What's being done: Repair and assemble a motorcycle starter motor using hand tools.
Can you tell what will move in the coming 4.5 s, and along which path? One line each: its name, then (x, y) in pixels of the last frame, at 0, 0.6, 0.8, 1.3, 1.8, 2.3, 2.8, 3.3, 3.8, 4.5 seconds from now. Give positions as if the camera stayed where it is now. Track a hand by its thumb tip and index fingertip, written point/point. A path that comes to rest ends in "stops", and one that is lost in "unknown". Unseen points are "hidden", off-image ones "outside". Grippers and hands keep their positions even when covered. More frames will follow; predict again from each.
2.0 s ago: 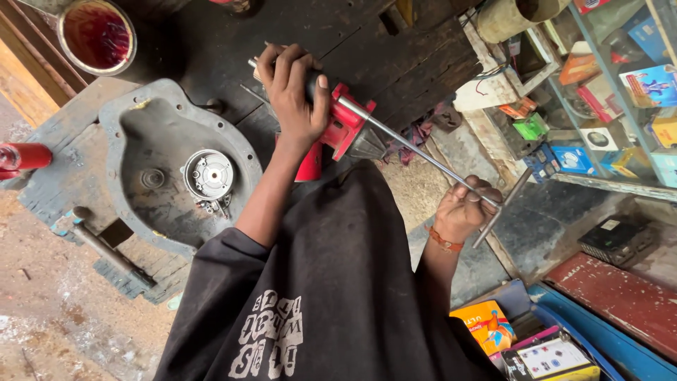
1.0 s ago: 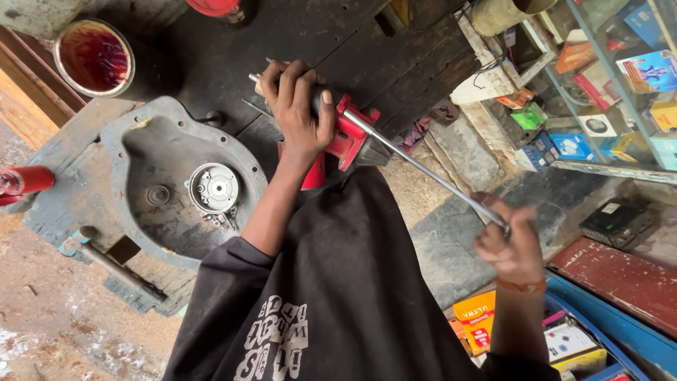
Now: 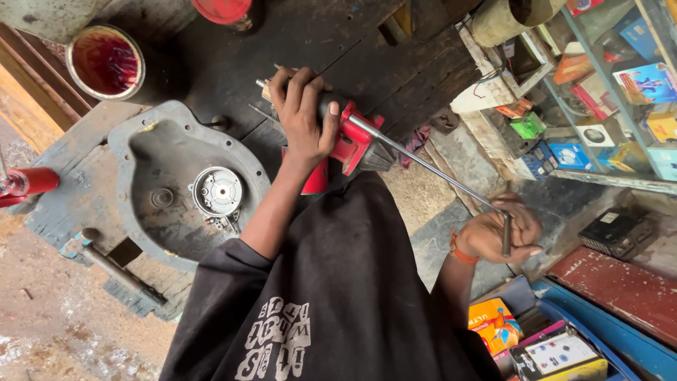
steel T-handle socket wrench: (431, 167) (430, 174) (428, 175) (430, 175) (431, 179) (427, 170) (437, 172) (440, 176) (430, 177) (423, 182)
left hand: (336, 104)/(321, 81) (339, 105)/(323, 82) (338, 104)/(323, 82) (335, 104)/(321, 84) (335, 106)/(320, 85) (335, 109)/(318, 86) (338, 110)/(323, 89) (345, 117)/(321, 89) (344, 121)/(322, 92) (341, 147)/(299, 115)
right hand: (540, 255)/(526, 212) (534, 217)/(571, 207) (530, 213)/(544, 199) (509, 227)/(500, 186) (506, 233)/(492, 204) (512, 206)/(483, 201) (498, 207)/(520, 182) (523, 223)/(540, 199) (505, 228)/(526, 204) (510, 238)/(496, 232)

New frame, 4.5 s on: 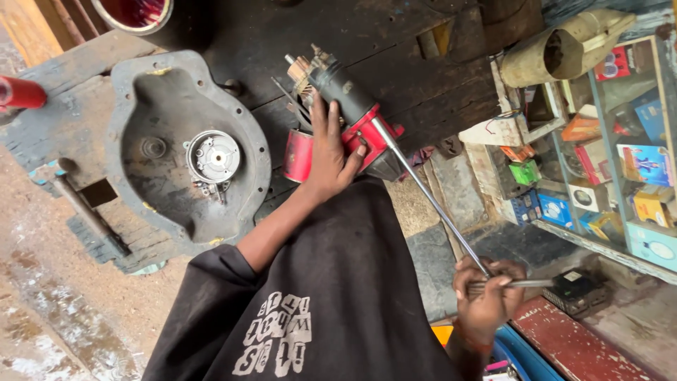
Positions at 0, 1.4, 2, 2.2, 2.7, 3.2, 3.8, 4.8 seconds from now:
red and black starter motor: (352, 119) (352, 120) (354, 122) (353, 124) (356, 119) (360, 122) (358, 131) (359, 124)
left hand: (363, 145)/(332, 101) (390, 147)/(396, 131) (378, 144)/(392, 101) (383, 147)/(391, 109) (388, 148)/(390, 106) (391, 154)/(394, 93) (337, 132)/(363, 105) (358, 120)/(362, 108)
right hand: (505, 277)/(493, 268) (496, 274)/(537, 247) (512, 270)/(544, 262) (509, 268)/(529, 279) (498, 256)/(511, 241) (506, 289)/(550, 228) (492, 245)/(489, 223) (500, 243)/(496, 254)

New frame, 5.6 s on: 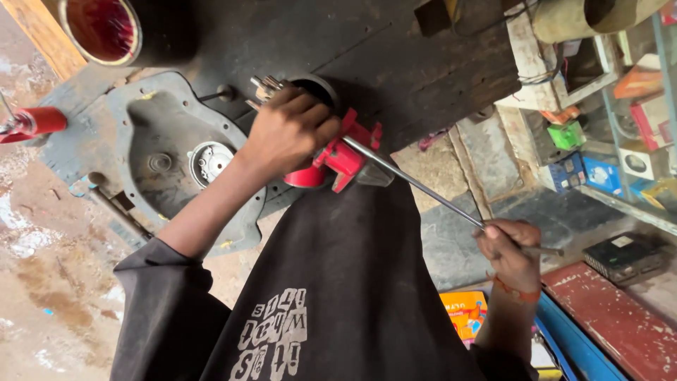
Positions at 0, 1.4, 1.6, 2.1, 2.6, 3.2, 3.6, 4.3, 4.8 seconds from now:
steel T-handle socket wrench: (420, 185) (426, 217) (398, 207) (386, 206) (390, 204) (405, 190) (409, 195) (407, 201) (407, 189)
red and black starter motor: (332, 135) (315, 138) (314, 141) (305, 141) (309, 144) (316, 144) stops
left hand: (325, 138)/(326, 128) (305, 136)/(318, 122) (303, 138)/(321, 120) (298, 137)/(316, 118) (298, 142)/(316, 124) (303, 150)/(321, 125) (326, 175)/(345, 144) stops
right hand: (491, 230)/(479, 235) (494, 272)/(478, 270) (449, 262)/(437, 262) (435, 265)/(430, 278) (433, 259)/(430, 250) (469, 226)/(445, 222) (485, 268)/(511, 225) (466, 249)/(479, 236) (483, 255)/(481, 222)

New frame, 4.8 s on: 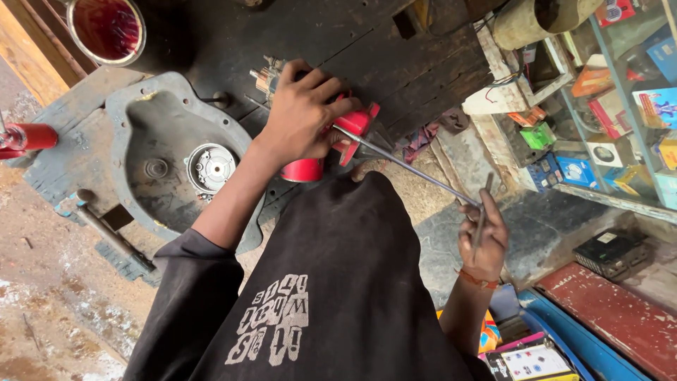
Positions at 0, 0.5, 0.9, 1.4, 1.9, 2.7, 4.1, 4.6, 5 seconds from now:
left hand: (334, 141)/(355, 106) (340, 141)/(358, 106) (338, 146)/(357, 108) (338, 143)/(356, 108) (338, 138)/(355, 106) (334, 139)/(355, 110) (331, 136)/(353, 110) (318, 141)/(352, 109) (329, 132)/(348, 104)
right hand: (490, 220)/(484, 191) (484, 212)/(482, 206) (497, 213)/(499, 187) (481, 213)/(485, 198) (486, 218)/(490, 193) (506, 209)/(480, 193) (488, 207)/(470, 209) (466, 216)/(472, 187) (481, 219)/(479, 212)

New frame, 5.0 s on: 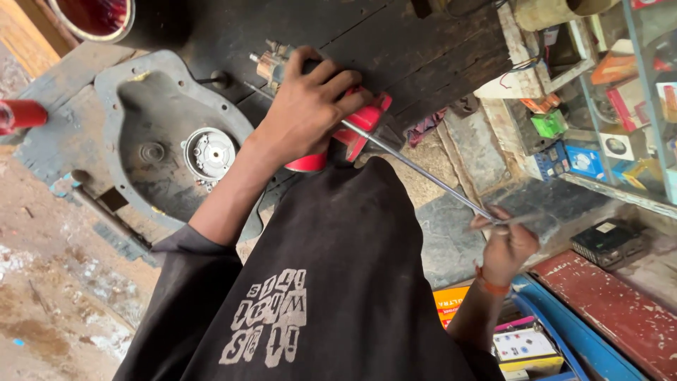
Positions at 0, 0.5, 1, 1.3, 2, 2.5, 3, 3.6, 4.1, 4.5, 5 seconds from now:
steel T-handle socket wrench: (423, 173) (419, 171) (410, 173) (405, 174) (417, 168) (420, 172) (412, 174) (419, 169) (415, 174) (410, 171) (407, 166)
left hand: (339, 124)/(362, 95) (333, 128)/(358, 96) (319, 135)/(342, 88) (322, 130)/(345, 85) (319, 126)/(339, 88) (316, 132)/(337, 92) (316, 129)/(335, 91) (320, 130)/(343, 93) (317, 132)/(336, 93) stops
right hand: (494, 216)/(492, 209) (496, 225)/(506, 205) (458, 211)/(486, 185) (454, 221)/(456, 195) (511, 231)/(515, 189) (492, 213)/(504, 193) (500, 215)/(476, 216) (497, 231)/(530, 193) (468, 222)/(501, 194) (456, 229)/(459, 196) (469, 215)/(462, 200)

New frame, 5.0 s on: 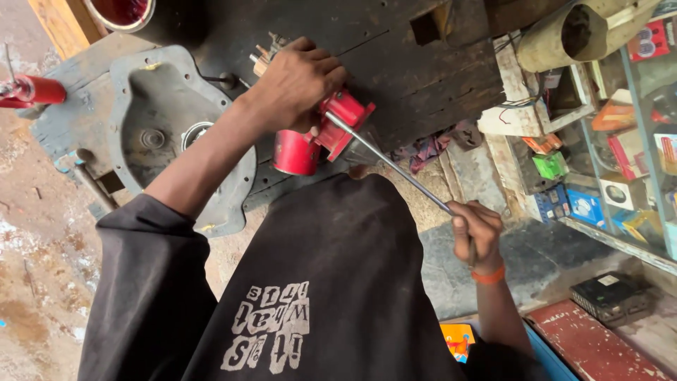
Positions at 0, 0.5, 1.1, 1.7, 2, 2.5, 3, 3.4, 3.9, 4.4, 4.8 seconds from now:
steel T-handle socket wrench: (398, 168) (402, 175) (405, 170) (413, 172) (418, 158) (420, 154) (432, 176) (458, 161) (441, 157) (414, 164) (413, 163)
red and black starter motor: (322, 107) (325, 113) (320, 121) (324, 128) (328, 122) (327, 116) (320, 124) (321, 112) (316, 122) stops
left hand: (310, 122)/(333, 89) (312, 131)/(337, 95) (323, 138)/(344, 96) (320, 139)/(337, 98) (325, 138)/(342, 103) (327, 128)/(338, 96) (331, 115)/(335, 92) (323, 104)/(333, 81) (321, 134)/(331, 98) (319, 136)/(329, 98) (311, 131)/(322, 98)
right hand: (454, 218)/(448, 205) (443, 223)/(446, 213) (452, 216)/(457, 209) (464, 210)/(466, 204) (479, 212)/(480, 209) (473, 199)/(474, 196) (507, 210)/(514, 221) (533, 224)/(523, 222) (527, 212)/(518, 213) (475, 225)/(473, 205) (473, 216)/(461, 202)

